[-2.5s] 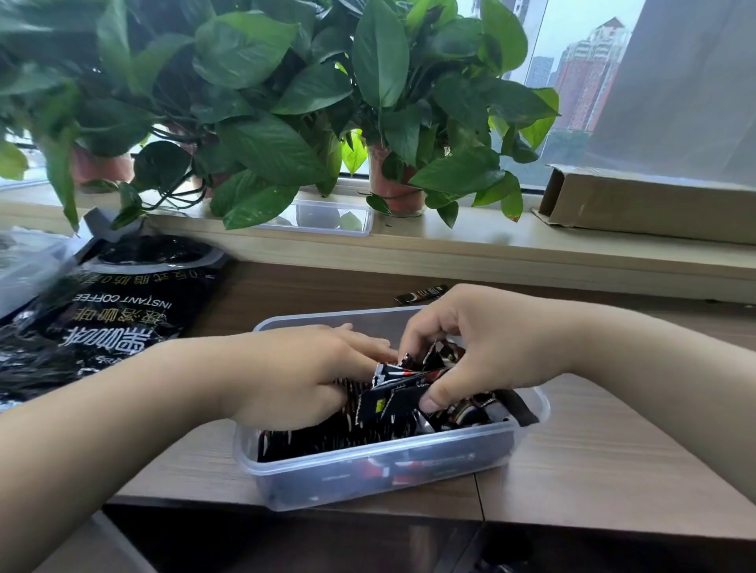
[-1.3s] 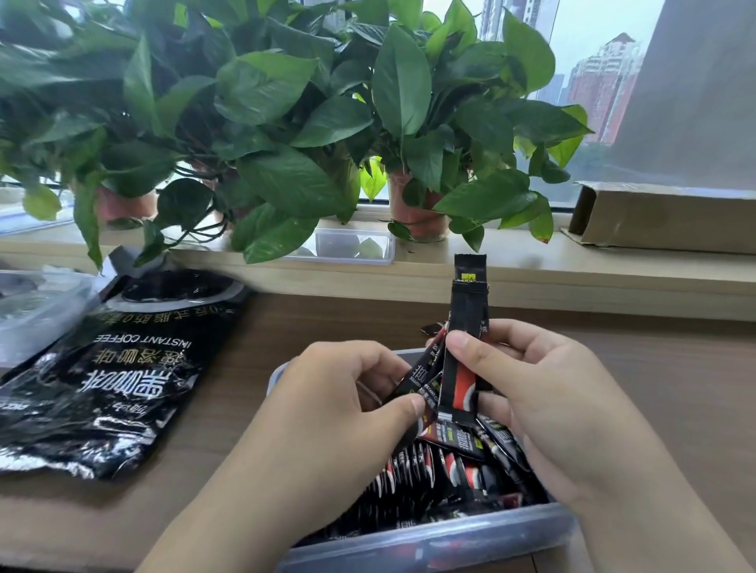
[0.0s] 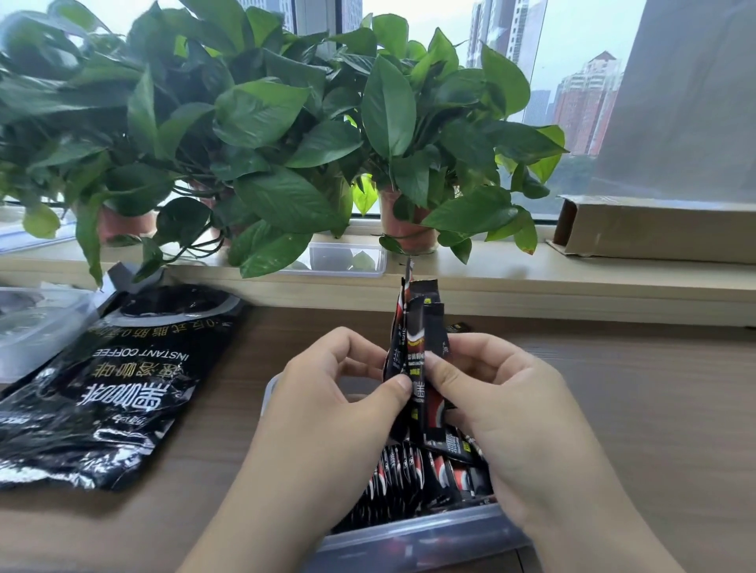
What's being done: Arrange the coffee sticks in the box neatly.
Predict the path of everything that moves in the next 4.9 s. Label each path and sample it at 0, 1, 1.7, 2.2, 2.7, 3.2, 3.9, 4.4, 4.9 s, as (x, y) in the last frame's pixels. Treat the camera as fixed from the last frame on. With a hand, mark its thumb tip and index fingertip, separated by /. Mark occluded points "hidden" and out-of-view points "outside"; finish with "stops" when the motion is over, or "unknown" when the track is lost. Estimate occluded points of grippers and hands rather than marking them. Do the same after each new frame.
bunch of black coffee sticks: (419, 354) (420, 363) (457, 337) (429, 343) (409, 360) (400, 355) (365, 373) (357, 365) (356, 358)
left hand: (409, 373)/(398, 372) (423, 372)/(412, 379) (393, 359)/(392, 330) (413, 386)/(425, 344) (409, 364)/(388, 332) (413, 370)/(398, 336) (389, 358)/(327, 287) (349, 307)/(348, 339) (337, 306)/(349, 318)
right hand: (412, 364)/(418, 351) (413, 365)/(418, 361) (445, 328)/(464, 323) (433, 340)/(426, 331) (419, 357)/(414, 347) (406, 346)/(395, 340) (398, 402)/(363, 336) (370, 397)/(379, 323) (382, 379)/(366, 321)

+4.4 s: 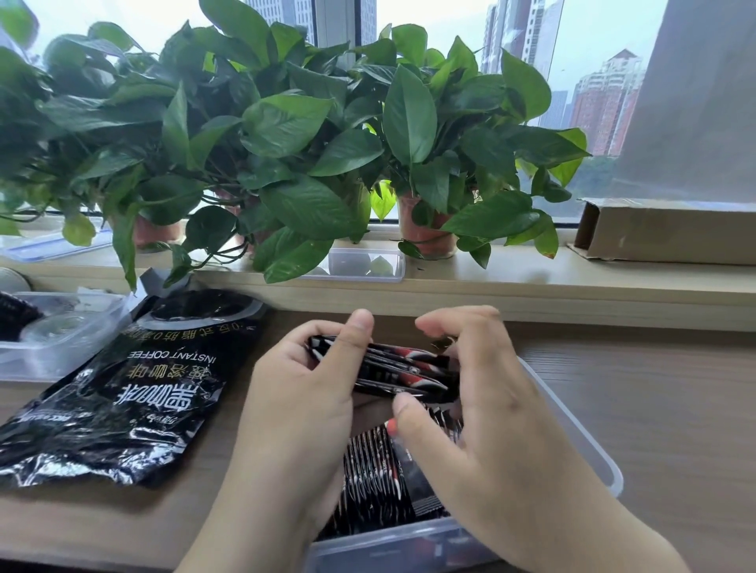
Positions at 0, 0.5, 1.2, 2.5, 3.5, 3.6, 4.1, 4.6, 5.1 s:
bunch of black coffee sticks: (385, 369) (383, 363) (380, 373) (339, 351) (353, 360) (355, 361) (360, 363) (371, 365) (369, 378)
black and red coffee stick: (457, 440) (457, 440) (457, 440) (457, 440) (457, 440) (445, 437) (453, 351) hidden hidden
left hand: (377, 313)/(375, 343) (364, 311)/(375, 323) (376, 320)/(372, 333) (356, 338)/(361, 346) (370, 346)/(375, 357) (372, 347)/(377, 358) (378, 349)/(384, 355) (390, 353)/(408, 362) (370, 333)/(363, 340)
right hand: (399, 401)/(405, 328) (409, 383)/(393, 326) (404, 408)/(401, 381) (385, 462)/(426, 450) (451, 388)/(437, 374) (450, 438)/(443, 411) (446, 353)/(448, 359) (356, 433)/(356, 379) (377, 425)/(364, 355)

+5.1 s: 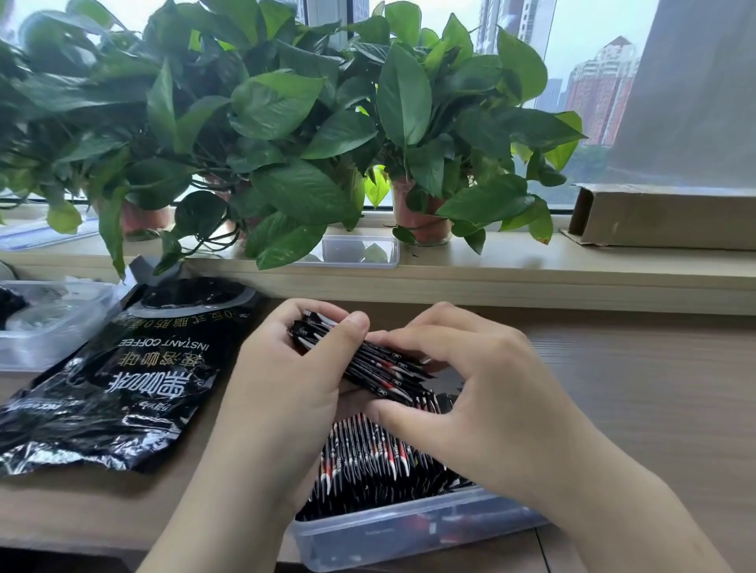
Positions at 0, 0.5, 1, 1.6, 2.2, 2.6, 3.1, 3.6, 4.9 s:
bunch of black coffee sticks: (364, 359) (454, 318) (508, 313) (492, 342) (454, 350) (446, 419) (447, 429) (449, 428) hidden
bunch of black coffee sticks: hidden (528, 429) (528, 429) (528, 429) (528, 429) hidden hidden hidden (474, 403)
left hand: (364, 314)/(357, 321) (324, 264)/(329, 275) (454, 411)/(486, 431) (429, 455)/(448, 454) (414, 476)/(463, 451) (418, 469)/(471, 447) (406, 476)/(443, 427) (394, 468)/(472, 425) (429, 460)/(469, 438)
right hand: (372, 405)/(358, 336) (452, 358)/(449, 332) (504, 332)/(513, 338) (491, 357)/(504, 362) (449, 370)/(458, 377) (450, 452)/(488, 445) (438, 447)/(490, 453) (448, 433)/(469, 446) (489, 414)/(498, 405)

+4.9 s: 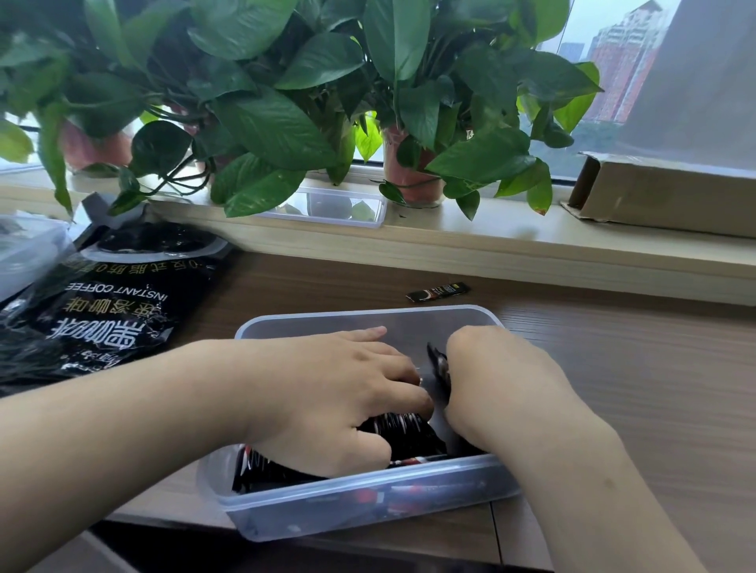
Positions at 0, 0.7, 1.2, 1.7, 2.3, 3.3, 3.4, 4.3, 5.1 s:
bunch of black coffee sticks: (442, 376) (500, 309) (417, 319) (395, 323) (403, 312) (355, 310) (355, 310) (363, 302) (367, 289)
left hand: (383, 434)/(434, 412) (391, 351)/(426, 302) (374, 357)/(375, 323) (370, 335)/(389, 345) (361, 310)/(412, 322) (326, 261)/(348, 283) (327, 258)/(340, 287) (344, 249)/(364, 304) (319, 239)/(337, 266)
right hand: (458, 388)/(467, 380) (481, 304)/(481, 292) (394, 306)/(398, 299) (384, 300)/(378, 295) (364, 309)/(409, 263) (371, 282)/(379, 287) (379, 278)/(380, 281) (406, 242)/(395, 296) (372, 311)/(361, 283)

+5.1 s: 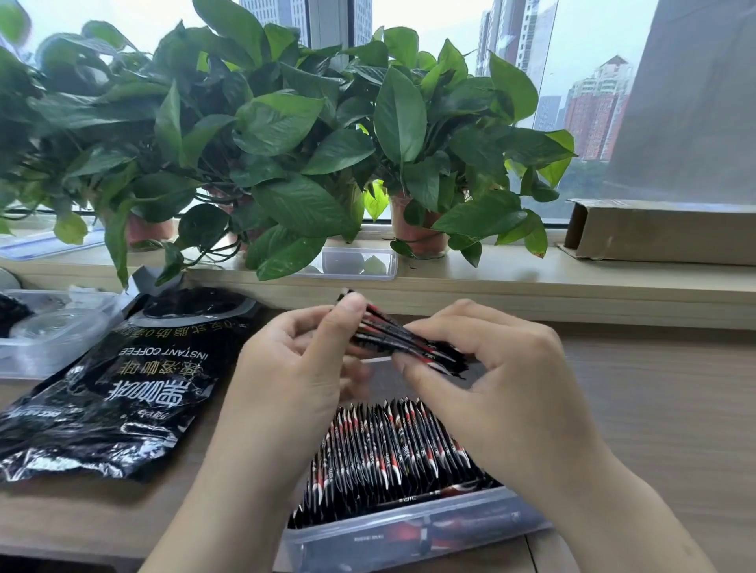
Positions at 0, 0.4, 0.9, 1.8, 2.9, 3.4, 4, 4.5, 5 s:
bunch of black coffee sticks: (399, 339) (362, 343) (368, 369) (350, 370) (355, 366) (341, 362) (347, 367) (350, 370) (354, 371)
black and red coffee stick: hidden hidden (418, 351) (446, 439) hidden hidden hidden hidden hidden
black and red coffee stick: hidden hidden hidden hidden hidden (452, 363) (478, 427) (434, 444) (435, 437)
left hand: (362, 302)/(371, 320) (384, 333)/(394, 335) (390, 355)/(400, 352) (375, 357)/(373, 361) (373, 358)/(384, 358) (359, 347)/(366, 346) (367, 356)/(373, 354) (372, 362)/(377, 357) (376, 362)/(378, 359)
right hand: (403, 357)/(394, 334) (361, 375)/(360, 356) (431, 358)/(418, 359) (450, 417)/(439, 420) (375, 381)/(368, 374) (456, 359)/(446, 365) (465, 394)/(462, 418) (408, 425)/(421, 437) (417, 426)/(438, 436)

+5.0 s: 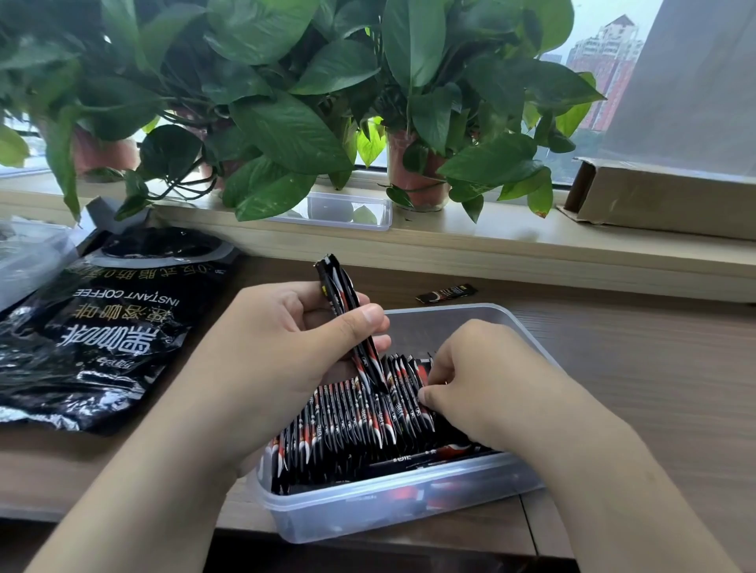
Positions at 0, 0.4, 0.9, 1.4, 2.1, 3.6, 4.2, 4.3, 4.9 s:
bunch of black coffee sticks: (352, 323) (353, 324) (353, 325) (371, 340) (426, 307) (314, 326) (372, 315) (381, 316) (392, 323)
left hand: (379, 313)/(380, 310) (379, 313)/(380, 311) (382, 318)/(382, 317) (403, 335)/(397, 333) (447, 296)/(454, 308) (345, 308)/(339, 310) (400, 302)/(397, 290) (409, 304)/(408, 289) (426, 306)/(426, 290)
right hand: (413, 384)/(434, 395) (412, 391)/(459, 403) (409, 382)/(426, 408) (415, 390)/(420, 405) (423, 325)/(424, 325) (389, 391)/(383, 380) (389, 338)/(382, 337) (402, 331)/(392, 327) (449, 317)/(439, 320)

